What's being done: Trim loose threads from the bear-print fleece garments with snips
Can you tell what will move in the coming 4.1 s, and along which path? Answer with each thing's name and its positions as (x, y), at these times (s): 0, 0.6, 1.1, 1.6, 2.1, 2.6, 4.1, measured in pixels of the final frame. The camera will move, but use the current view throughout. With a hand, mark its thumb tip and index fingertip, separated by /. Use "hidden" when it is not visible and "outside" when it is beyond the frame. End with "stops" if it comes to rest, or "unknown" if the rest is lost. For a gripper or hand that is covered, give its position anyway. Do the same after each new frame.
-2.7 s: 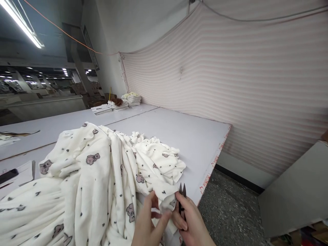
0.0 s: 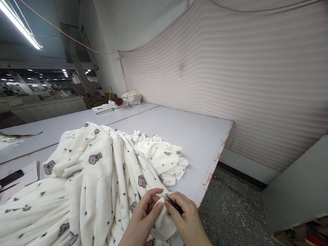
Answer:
black thread snips: (174, 204) (177, 206) (186, 206) (195, 194) (188, 200) (196, 202) (184, 225)
white bear-print fleece garment: hidden hidden (158, 195) (171, 198) (172, 206) (169, 205) (167, 207)
left hand: (164, 201)/(164, 194) (170, 202)/(168, 204) unknown
right hand: (167, 201)/(166, 206) (168, 206)/(166, 205) (187, 210)/(184, 205) (187, 192)/(187, 202) (180, 200)/(180, 204) (187, 202)/(189, 203) (184, 226)/(177, 218)

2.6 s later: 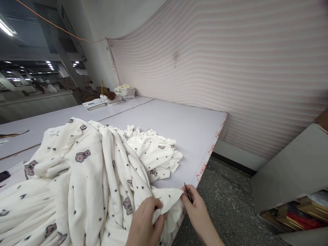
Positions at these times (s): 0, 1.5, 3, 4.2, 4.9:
black thread snips: (188, 193) (176, 216) (170, 207) (172, 197) (176, 193)
left hand: (158, 211)/(162, 209) (153, 220)/(160, 226) (161, 201)/(162, 203) (160, 192)/(160, 190) (160, 192)/(161, 179)
right hand: (180, 194)/(181, 195) (177, 217)/(170, 210) (170, 208)/(165, 198) (173, 199)/(167, 192) (171, 195)/(167, 188)

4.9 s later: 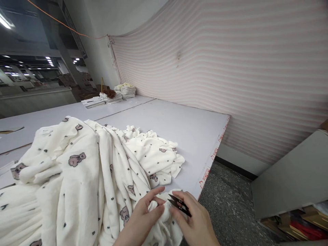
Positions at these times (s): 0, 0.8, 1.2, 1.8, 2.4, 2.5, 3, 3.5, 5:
black thread snips: (179, 204) (192, 197) (199, 196) (190, 215) (199, 204) (195, 210) (183, 236) (186, 235) (177, 222)
white bear-print fleece garment: (154, 161) (154, 161) (163, 185) (157, 189) (157, 212) (157, 212) (155, 209) (156, 209) (147, 200)
right hand: (173, 206)/(170, 197) (186, 195)/(180, 187) (190, 195)/(187, 198) (181, 217)/(180, 217) (189, 201)/(191, 205) (188, 209)/(188, 201) (181, 240)/(173, 227) (180, 237)/(172, 230) (170, 223)/(165, 211)

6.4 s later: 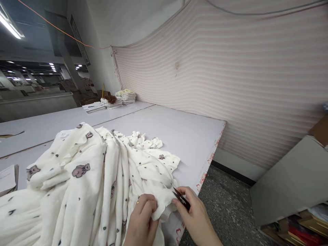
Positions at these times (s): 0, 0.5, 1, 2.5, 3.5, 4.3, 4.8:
black thread snips: (181, 200) (177, 213) (173, 207) (170, 203) (182, 195) (184, 192) (177, 214)
white bear-print fleece garment: (154, 186) (154, 190) (153, 191) (148, 193) (155, 205) hidden hidden
white bear-print fleece garment: hidden hidden hidden (157, 176) (157, 175) (156, 183) (154, 184)
left hand: (152, 211)/(156, 216) (150, 215)/(157, 218) (151, 214)/(157, 218) (159, 209)/(159, 204) (156, 201)/(154, 195) (159, 207)/(166, 203) (156, 207)/(164, 205)
right hand: (175, 200)/(174, 196) (176, 213)/(169, 209) (176, 211)/(170, 206) (162, 201)/(161, 208) (173, 196)/(172, 188) (177, 189)/(177, 193) (175, 216)/(169, 208)

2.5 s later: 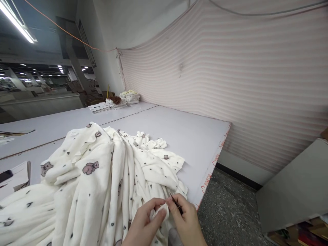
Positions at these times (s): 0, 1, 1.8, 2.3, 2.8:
black thread snips: (176, 204) (187, 196) (190, 192) (183, 214) (184, 215)
white bear-print fleece garment: (154, 193) (161, 205) hidden hidden hidden
white bear-print fleece garment: (163, 176) (162, 175) (162, 183) (160, 184) (159, 185)
left hand: (165, 208)/(165, 204) (162, 201)/(160, 195) (165, 206)/(172, 203) (162, 207)/(170, 205) (158, 208)/(166, 207)
right hand: (168, 201)/(167, 208) (178, 196)/(177, 189) (183, 189)/(183, 194) (182, 216)/(175, 208) (178, 217)/(172, 210)

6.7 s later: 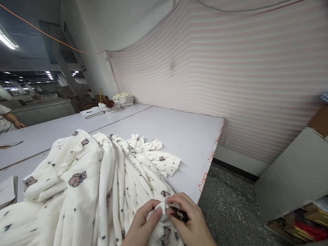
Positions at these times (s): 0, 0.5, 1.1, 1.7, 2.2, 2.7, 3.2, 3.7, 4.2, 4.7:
black thread snips: (178, 213) (180, 206) (179, 209) (194, 216) (183, 215) (177, 169) (183, 190) (179, 210) (177, 199) (174, 202)
white bear-print fleece garment: (155, 191) (154, 193) (156, 193) (158, 197) (159, 190) (136, 192) hidden hidden hidden hidden
white bear-print fleece garment: (164, 162) (164, 162) (164, 162) (164, 162) (164, 162) (159, 165) (161, 186) (156, 189) (155, 187) (154, 186)
left hand: (163, 205)/(165, 214) (163, 206)/(164, 212) (166, 211)/(168, 209) (156, 220)/(164, 221) (161, 220)/(170, 212) unknown
right hand: (171, 209)/(167, 202) (169, 207)/(168, 202) (170, 211)/(169, 216) (184, 222)/(181, 212) (179, 213)/(174, 208) (174, 170)/(172, 170) (176, 186)/(175, 188) (178, 211)/(171, 205) (175, 201)/(172, 199) (168, 206)/(165, 198)

